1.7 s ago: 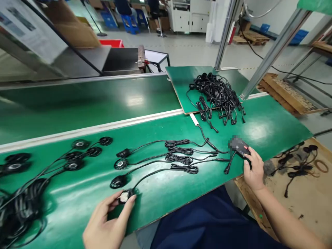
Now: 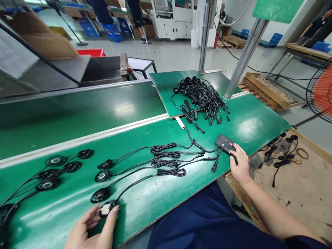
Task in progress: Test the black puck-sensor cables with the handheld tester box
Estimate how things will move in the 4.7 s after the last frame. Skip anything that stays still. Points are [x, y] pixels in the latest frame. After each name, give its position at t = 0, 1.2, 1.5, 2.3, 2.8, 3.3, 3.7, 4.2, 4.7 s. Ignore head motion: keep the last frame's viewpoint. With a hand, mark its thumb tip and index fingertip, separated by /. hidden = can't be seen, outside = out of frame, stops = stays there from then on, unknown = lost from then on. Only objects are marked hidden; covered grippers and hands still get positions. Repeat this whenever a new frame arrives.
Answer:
black puck-sensor cable: [169, 172] [162, 177] [165, 176] [167, 173] [163, 152] [160, 151] [165, 153] [163, 154] [165, 157]
small silver metal piece: [105, 209] [107, 210] [107, 210] [107, 210] [125, 173] [120, 172] [121, 177] [117, 175] [113, 172]
black tester box with connector leads: [226, 144] [225, 144] [225, 144] [225, 144] [192, 137] [187, 138] [196, 136] [194, 139] [192, 139]
left hand: [63, 210]/[42, 207] [158, 164]/[157, 164] [160, 164]/[158, 166] unknown
right hand: [182, 159]/[179, 154] [164, 162]/[161, 161] [164, 162]/[160, 162] [182, 161]/[184, 154] [179, 161]/[180, 153] [178, 159]/[179, 154] [180, 160]/[181, 153] stops

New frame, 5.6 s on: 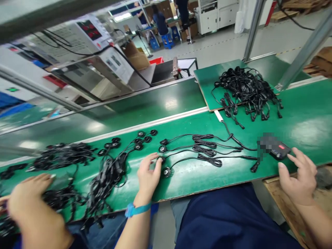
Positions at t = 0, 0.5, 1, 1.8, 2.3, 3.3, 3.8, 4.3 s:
black puck-sensor cable: [209, 160] [207, 157] [209, 174] [196, 184] stops
black puck-sensor cable: [204, 151] [204, 151] [204, 151] [207, 172] [216, 171] [200, 137] [191, 135] [215, 147]
left hand: [111, 161]/[110, 159] [197, 170]/[192, 166] [192, 171]/[188, 175] [190, 157]/[190, 160] [198, 159]/[198, 160] [205, 158]/[206, 153] [204, 163]/[206, 163] [145, 163]/[141, 153]
right hand: [228, 166]/[236, 158] [203, 166]/[202, 161] [203, 165]/[202, 168] [204, 158]/[201, 159] [207, 159]/[201, 157] [212, 164]/[207, 160] [179, 145]/[176, 138] unknown

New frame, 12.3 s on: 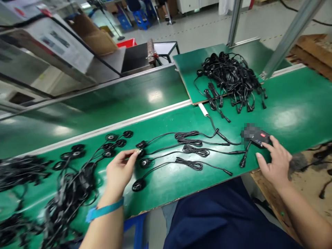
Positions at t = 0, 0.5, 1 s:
small silver metal piece: [139, 151] [142, 149] [145, 147]
black tester box with connector leads: [257, 136] [247, 136] [247, 136]
left hand: [86, 154]/[85, 153] [107, 154]/[107, 151] [170, 160]/[170, 155]
right hand: [208, 155]/[213, 146] [194, 159]/[192, 152] [191, 157]/[188, 153]

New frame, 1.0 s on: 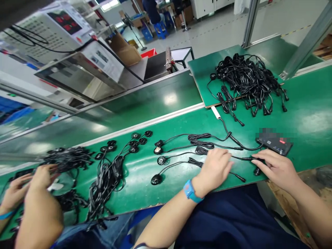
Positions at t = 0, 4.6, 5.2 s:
black tester box with connector leads: [275, 142] [266, 140] [270, 143]
left hand: [182, 165]/[182, 159] [102, 165]/[104, 165] [105, 146]/[106, 145]
right hand: [205, 163]/[203, 159] [230, 161]/[235, 154] [229, 161]/[233, 154]

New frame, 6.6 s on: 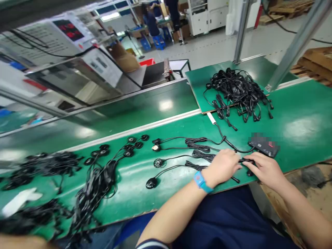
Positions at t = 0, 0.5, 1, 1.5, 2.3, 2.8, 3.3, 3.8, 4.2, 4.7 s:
black puck-sensor cable: [203, 156] [198, 156] [174, 145] stops
black puck-sensor cable: [199, 147] [199, 147] [200, 146] [187, 139] [188, 134] [189, 133] [197, 138] [209, 164] [210, 160] [192, 144]
left hand: [192, 168]/[186, 165] [190, 167]/[184, 165] [189, 159]/[186, 160] [190, 158]/[188, 160] [192, 159]/[190, 161] [194, 158]/[193, 159] [193, 159]/[192, 160] [189, 156]/[191, 158] [192, 160]/[193, 159] [193, 159]/[190, 163]
right hand: [194, 164]/[193, 161] [198, 159]/[194, 159] [197, 161]/[192, 157] [199, 162]/[194, 158] [201, 161]/[197, 158] [203, 163]/[200, 158] [199, 160]/[196, 157] [198, 159]/[195, 156] [199, 161]/[193, 156] [199, 161]/[194, 159]

